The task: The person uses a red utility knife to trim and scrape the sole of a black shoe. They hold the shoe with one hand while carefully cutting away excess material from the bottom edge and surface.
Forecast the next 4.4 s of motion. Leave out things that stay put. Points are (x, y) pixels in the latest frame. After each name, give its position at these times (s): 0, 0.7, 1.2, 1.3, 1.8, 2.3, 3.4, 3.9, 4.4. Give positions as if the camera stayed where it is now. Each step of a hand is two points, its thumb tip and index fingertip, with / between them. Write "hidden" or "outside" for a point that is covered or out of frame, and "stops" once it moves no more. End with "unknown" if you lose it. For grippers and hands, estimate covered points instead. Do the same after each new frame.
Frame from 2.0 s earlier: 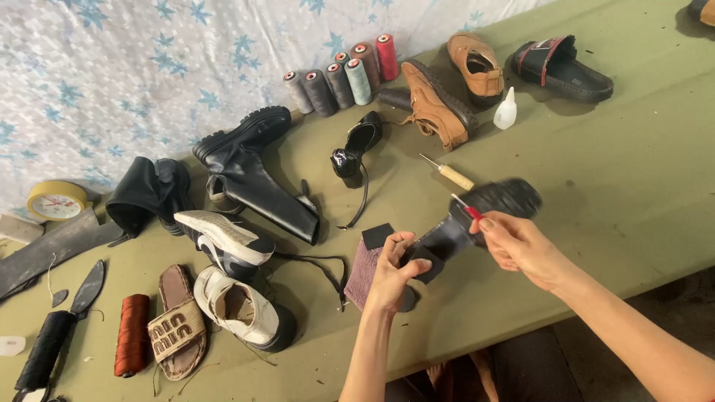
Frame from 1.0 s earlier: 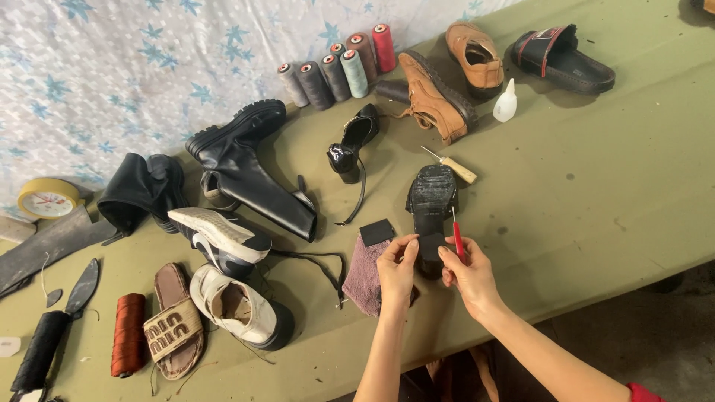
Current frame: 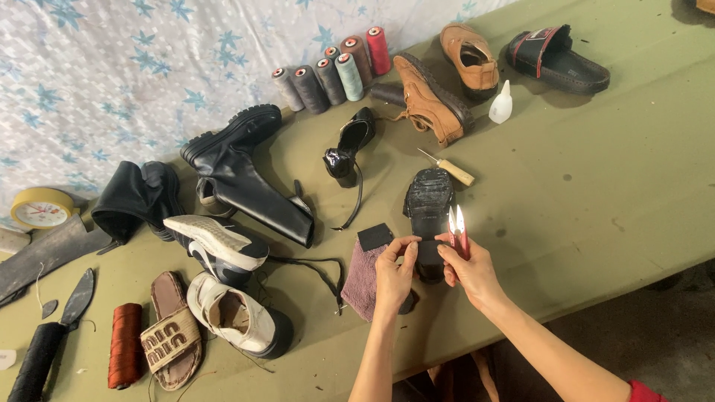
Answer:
black square-toe heeled sandal: (430, 219) (426, 223) (421, 213) (421, 218) (414, 222) (414, 224) (412, 240) (413, 240) (416, 234)
red thread snips: (459, 237) (447, 227) (455, 253) (456, 260) (451, 263) (451, 258) (440, 249) (444, 247) (451, 250)
rounded black rubber heel pad: (430, 252) (428, 252) (435, 276) (437, 281) (434, 285) (434, 283) (423, 278) stops
left hand: (413, 246)/(419, 243) (410, 246)/(417, 240) (417, 269)/(425, 261) (418, 275)/(426, 267) (415, 280)/(423, 272) (414, 277)/(423, 272) (420, 275)/(416, 267) (427, 267)/(406, 271) (432, 266)/(415, 269)
right hand: (440, 248)/(439, 238) (435, 241)/(437, 244) (442, 262)/(444, 267) (442, 268)/(444, 269) (437, 273)/(440, 271) (436, 266)/(437, 265) (427, 261)/(430, 264) (431, 258)/(433, 261) (437, 258)/(438, 260)

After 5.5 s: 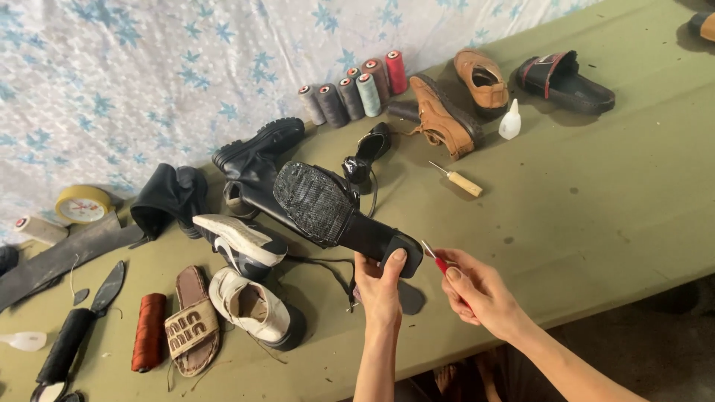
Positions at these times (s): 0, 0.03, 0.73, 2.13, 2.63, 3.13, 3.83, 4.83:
black square-toe heeled sandal: (347, 223) (346, 224) (336, 233) (356, 224) (348, 222) (344, 225) stops
red thread snips: (440, 264) (439, 264) (421, 266) (436, 256) (439, 262) (436, 260) (434, 256) (429, 257)
right hand: (446, 270)/(427, 257) (447, 271)/(428, 260) (428, 275)/(417, 282) (442, 262)/(441, 284) (443, 270)/(432, 285) (429, 271)/(440, 282) (430, 268)/(444, 282) (431, 264)/(435, 284)

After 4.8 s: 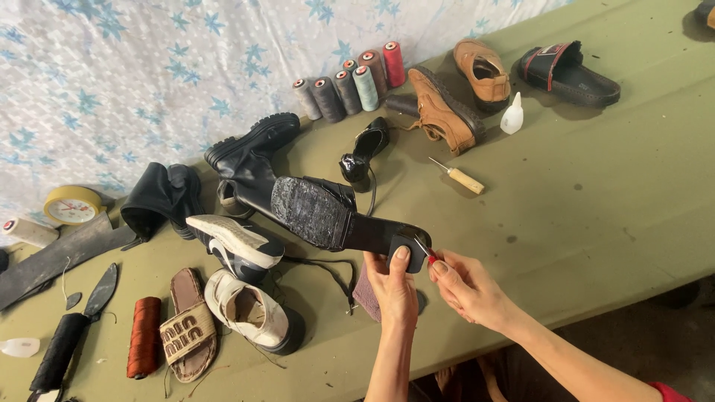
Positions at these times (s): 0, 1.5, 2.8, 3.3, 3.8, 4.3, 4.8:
black square-toe heeled sandal: (347, 228) (353, 224) (354, 219) (389, 207) (407, 211) (412, 211) (416, 213)
red thread snips: (431, 258) (439, 255) (462, 253) (458, 262) (464, 266) stops
rounded black rubber heel pad: (408, 254) (417, 251) (414, 253) (427, 277) (432, 287) (434, 289) (435, 292)
left hand: (403, 249)/(385, 226) (414, 244)/(383, 226) (418, 247)/(379, 223) (444, 274)/(417, 238) (445, 288)/(424, 248) (442, 283)/(427, 249) (442, 287)/(431, 246)
right hand: (434, 265)/(437, 285) (446, 255)/(447, 285) (465, 243)/(458, 272) (455, 266)/(473, 284) (464, 278)/(476, 281) (457, 284)/(492, 277) (461, 286)/(494, 278)

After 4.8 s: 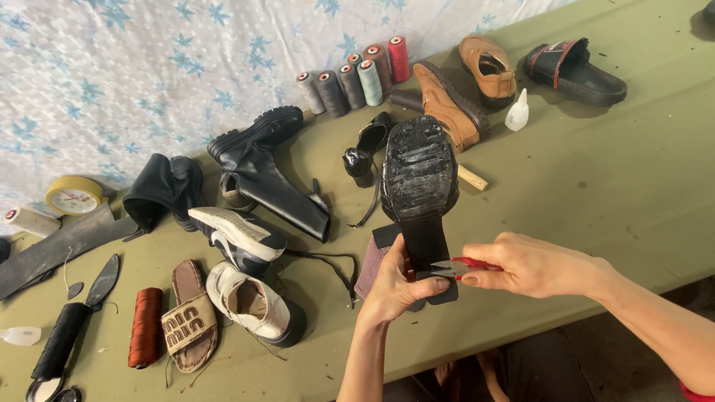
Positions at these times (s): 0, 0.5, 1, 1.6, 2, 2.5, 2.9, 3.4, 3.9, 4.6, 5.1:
black square-toe heeled sandal: (421, 208) (424, 209) (376, 208) (381, 211) (397, 204) (412, 191) (408, 211) (401, 222) (404, 223) (404, 221) (411, 219)
red thread snips: (468, 267) (464, 255) (521, 226) (532, 239) stops
rounded black rubber heel pad: (439, 287) (443, 283) (423, 259) (430, 256) (440, 249) (441, 243) (429, 250) (423, 250) (428, 246) (431, 249) (441, 270)
left hand: (446, 282)/(435, 241) (456, 291)/(438, 244) (429, 255)/(406, 230) (438, 249)/(408, 230) (417, 240)/(406, 226) (430, 254)/(398, 231) (421, 251)/(412, 247) (412, 254)/(407, 254) (419, 248)/(413, 249) (419, 250)/(421, 242) (428, 269)/(428, 260)
right hand: (464, 282)/(498, 274) (468, 263)/(461, 268) (518, 233)/(525, 232) (435, 256)/(427, 232) (443, 249)/(434, 237) (442, 246)/(446, 226) (429, 246)/(438, 228) (425, 252)/(425, 239) (436, 239)/(435, 231) (436, 239)/(426, 235) (447, 265)/(433, 252)

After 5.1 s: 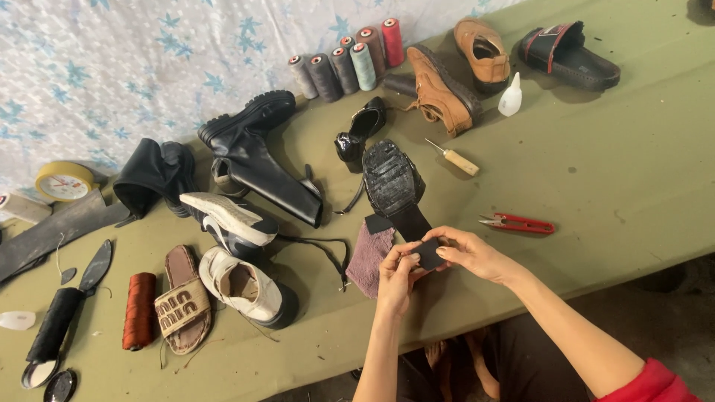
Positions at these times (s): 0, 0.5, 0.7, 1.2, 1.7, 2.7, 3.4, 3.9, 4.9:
red thread snips: (520, 223) (520, 223) (520, 223) (520, 223) (520, 223) (520, 223) (503, 224) (442, 236) (444, 217)
rounded black rubber heel pad: (429, 254) (430, 257) (430, 253) (426, 237) (436, 217) (516, 190) stops
left hand: (417, 254)/(418, 244) (420, 257)/(419, 246) (418, 251)/(419, 241) (413, 236)/(415, 228) (410, 242)/(411, 228) (439, 252)/(424, 229) (437, 246)/(411, 226) (441, 252)/(415, 237) (443, 250)/(416, 240)
right hand: (436, 249)/(422, 237) (438, 254)/(423, 240) (437, 248)/(422, 235) (436, 229)/(426, 221) (430, 225)/(432, 205) (501, 128)/(514, 114) (499, 220)/(505, 202) (446, 242)/(439, 229) (453, 223)/(445, 216)

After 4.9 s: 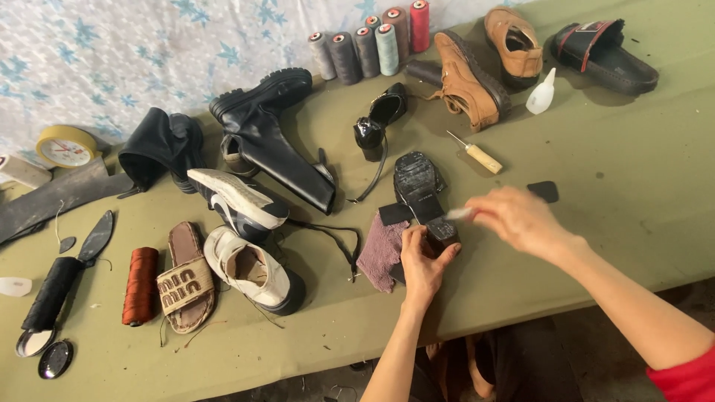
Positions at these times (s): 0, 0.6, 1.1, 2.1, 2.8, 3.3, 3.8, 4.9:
red thread snips: (467, 213) (473, 209) (470, 208) (475, 211) (483, 207) (462, 226) (482, 210) (467, 229)
right hand: (474, 220)/(465, 212) (480, 215)/(472, 202) (477, 215)/(470, 211) (479, 219)/(478, 203) (486, 213)/(480, 199) (466, 233)/(460, 220) (483, 215)/(483, 204) (470, 233)/(464, 228)

